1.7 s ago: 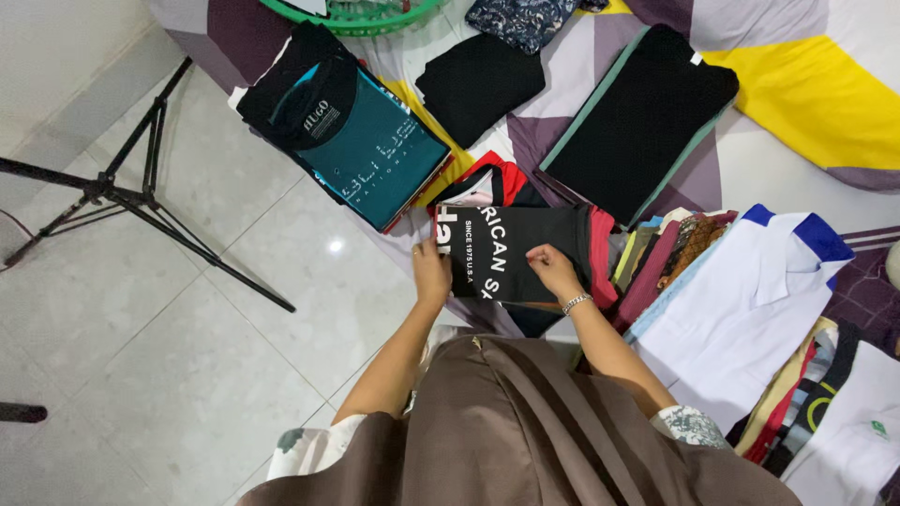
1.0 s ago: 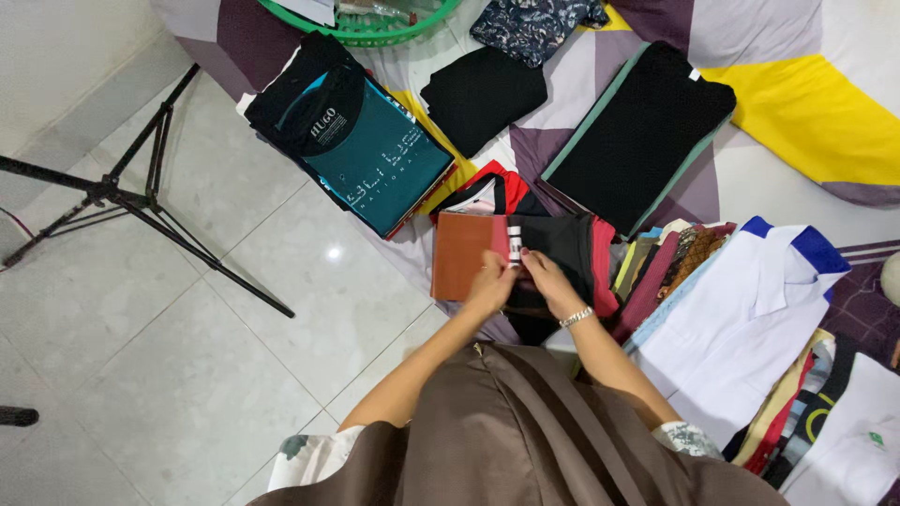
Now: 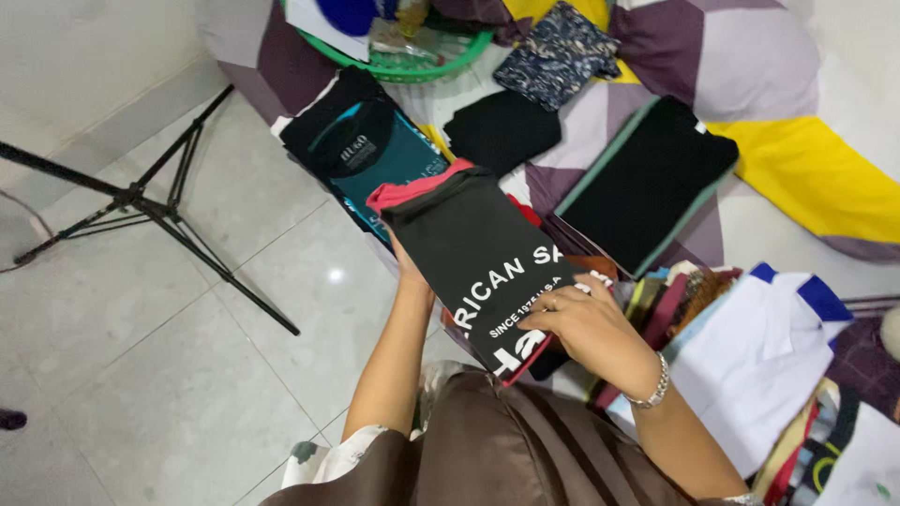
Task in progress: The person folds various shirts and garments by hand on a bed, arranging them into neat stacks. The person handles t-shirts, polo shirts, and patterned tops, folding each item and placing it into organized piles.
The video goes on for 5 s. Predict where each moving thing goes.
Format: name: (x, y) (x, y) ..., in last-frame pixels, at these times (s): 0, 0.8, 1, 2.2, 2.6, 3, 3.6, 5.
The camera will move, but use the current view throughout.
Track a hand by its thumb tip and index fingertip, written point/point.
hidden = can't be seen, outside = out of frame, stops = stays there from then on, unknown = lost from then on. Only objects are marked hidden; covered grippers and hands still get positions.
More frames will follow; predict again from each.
black Hanes print t-shirt with red layer: (481, 267) (367, 153) (363, 157) (363, 139) (369, 153) stops
folded orange t-shirt bundle: (598, 270) (598, 270) (598, 270) (598, 270) (532, 287) (529, 289) (530, 294) (536, 289)
left hand: (396, 210)/(435, 191) (318, 133)/(314, 123) (317, 140)/(294, 121) (424, 198)/(409, 169) (458, 284)/(443, 268) (456, 287)/(442, 278) (476, 297)/(479, 282) (461, 274)/(447, 264)
right hand: (557, 328)/(524, 327) (429, 209)/(403, 194) (430, 213)/(404, 198) (519, 306)/(532, 278) (535, 307)/(540, 275) (543, 318)/(544, 283) (533, 293)/(541, 300) (488, 319)/(489, 306)

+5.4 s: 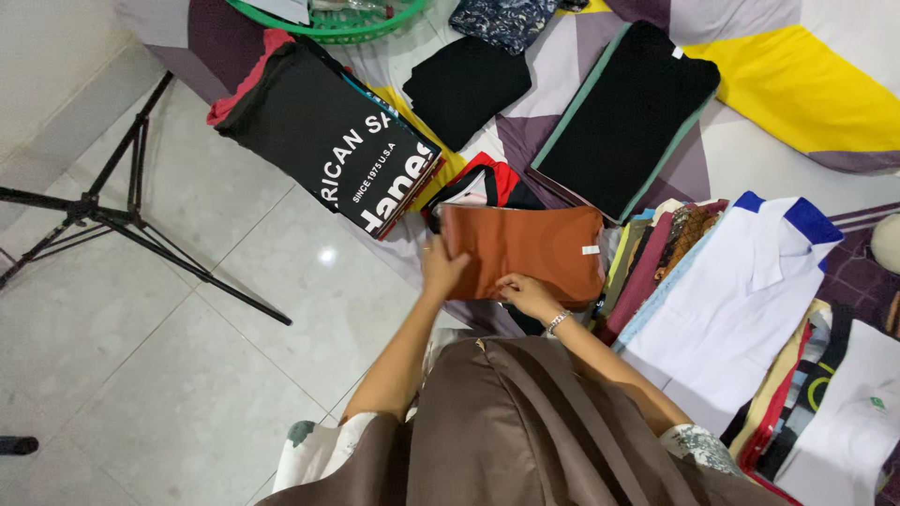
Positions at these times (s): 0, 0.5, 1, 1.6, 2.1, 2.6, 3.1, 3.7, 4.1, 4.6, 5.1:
folded orange t-shirt bundle: (520, 253) (517, 249) (548, 254) (552, 230) (553, 196) (616, 209) (729, 52) (667, 91) stops
left hand: (466, 255)/(441, 238) (455, 253)/(434, 239) (485, 231)/(493, 236) (541, 218)/(576, 236) (499, 166)/(558, 163) (562, 157)/(632, 161) (641, 20)/(713, 34) (585, 133)/(585, 129) (575, 144)/(564, 141) (617, 161)/(634, 125) (639, 176)/(653, 134)
right hand: (501, 287)/(499, 284) (509, 286)/(506, 286) (505, 251)/(510, 239) (581, 270)/(566, 236) (609, 229)/(620, 204) (621, 255)/(644, 227) (692, 163)/(723, 137) (632, 172)/(643, 173) (636, 177)/(640, 178) (676, 151)/(678, 149) (719, 76)/(722, 94)

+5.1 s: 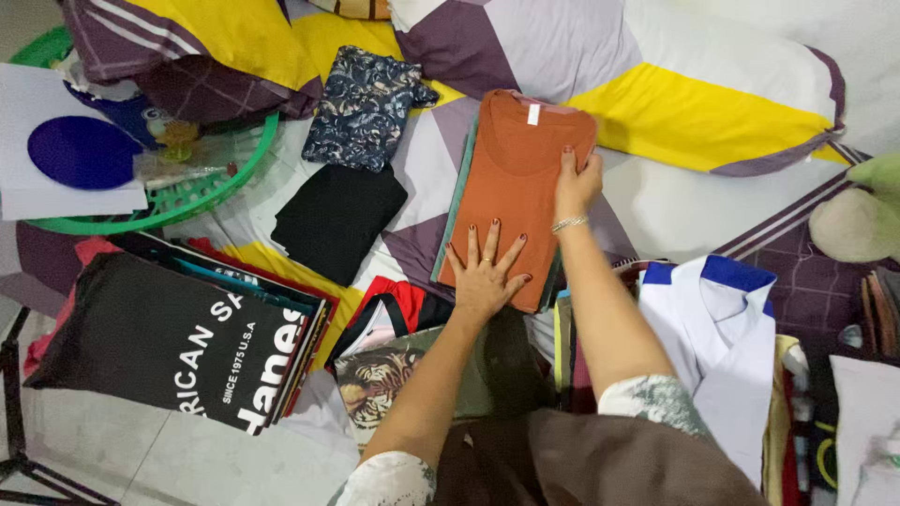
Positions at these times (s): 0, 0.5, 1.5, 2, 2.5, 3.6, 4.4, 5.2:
olive tiger print t-shirt: (419, 382) (419, 382) (417, 409) (442, 421) outside (126, 407) (125, 400) (125, 387)
left hand: (530, 280)/(523, 237) (530, 282)/(522, 238) (376, 405)/(342, 401) (446, 413)/(446, 388) (318, 391)/(382, 354) (64, 397)/(65, 376) (55, 398)/(50, 377) (249, 361)/(187, 342)
right hand: (566, 153)/(578, 165) (493, 176)/(511, 139) (470, 368)/(468, 346) (431, 385)/(434, 374) outside (281, 420)/(240, 421) (286, 422)/(251, 423) (285, 426)/(270, 422)

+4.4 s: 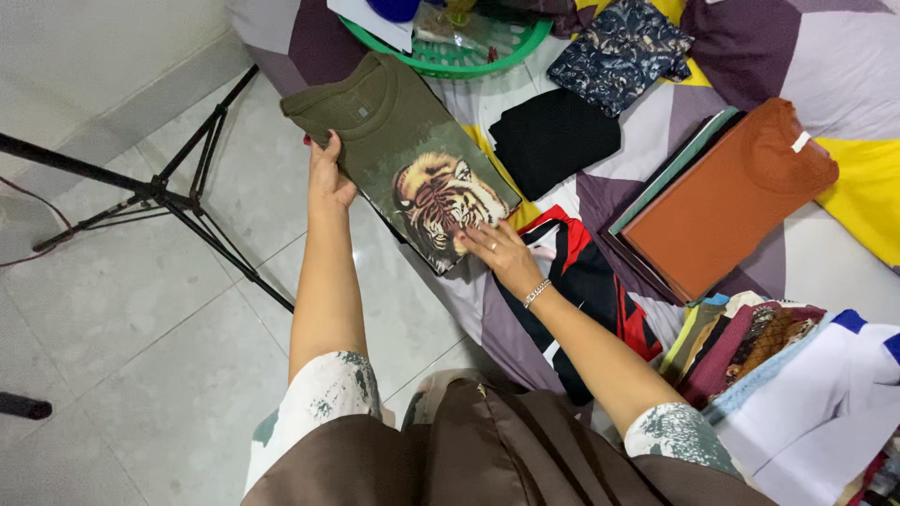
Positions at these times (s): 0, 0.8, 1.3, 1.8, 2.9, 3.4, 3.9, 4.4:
olive tiger print t-shirt: (401, 162) (404, 152) (410, 142) (441, 160) stops
left hand: (333, 132)/(328, 115) (475, 189)/(448, 146) (480, 193)/(460, 156) (562, 318)/(562, 291) (616, 267)/(611, 241) (653, 353)/(657, 329) (660, 492)/(671, 466) outside
right hand: (483, 250)/(462, 235) (481, 252)/(471, 242) (587, 309)/(585, 302) (596, 362)/(608, 330) (608, 345)/(655, 341) (670, 398)/(703, 375) outside outside

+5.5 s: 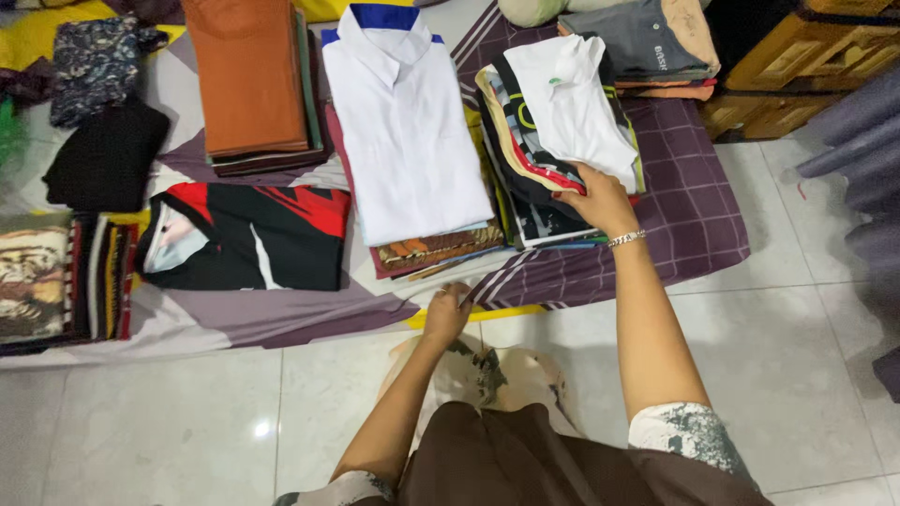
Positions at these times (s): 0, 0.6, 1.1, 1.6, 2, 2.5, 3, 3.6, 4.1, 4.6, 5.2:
white top with green logo: (574, 110) (593, 107) stops
black and gray garment with lime print: (520, 115) (545, 115) stops
left hand: (471, 301)/(467, 287) (390, 317)/(386, 273) (400, 322)/(390, 277) (409, 313)/(369, 268) (429, 312)/(382, 260) (422, 311)/(396, 272) (404, 319)/(374, 300) outside outside unknown
right hand: (557, 197)/(570, 166) (535, 270)/(534, 252) (511, 291)/(517, 268) (490, 303)/(512, 267) (468, 275)/(498, 238) (487, 290)/(500, 266) (518, 379)/(527, 348) outside/(675, 423) outside/(701, 413) (836, 417)/(805, 360) (727, 142)/(715, 137)

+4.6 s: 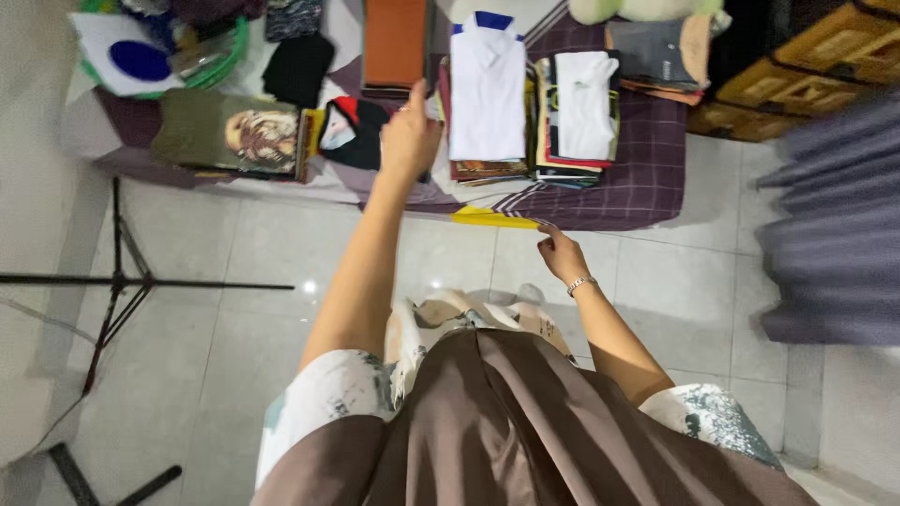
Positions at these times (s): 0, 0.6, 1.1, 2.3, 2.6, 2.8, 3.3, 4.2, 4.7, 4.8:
white top with green logo: (584, 105) (584, 105) (584, 105) (584, 105) (584, 105) (584, 105) (551, 124) (547, 121) (543, 117) (542, 111)
black and gray garment with lime print: (551, 105) (551, 105) (551, 105) (551, 105) (551, 105) (551, 105) (551, 105) (519, 137) (516, 124) (515, 123)
left hand: (437, 129)/(418, 83) (537, 147)/(532, 124) (534, 163)/(524, 143) (574, 3)/outside (561, 48)/(552, 34) (518, 119)/(513, 112) (514, 180)/(506, 166) (527, 171)/(523, 174) (537, 160)/(530, 156) (540, 156)/(536, 157)
right hand: (541, 246)/(541, 230) (586, 153)/(583, 149) (545, 152)/(543, 136) (534, 192)/(520, 193) (519, 197)/(514, 193) (544, 173)/(542, 168) (539, 155)/(536, 147) (540, 158)/(538, 147) (546, 146)/(540, 138) (547, 147)/(540, 136)

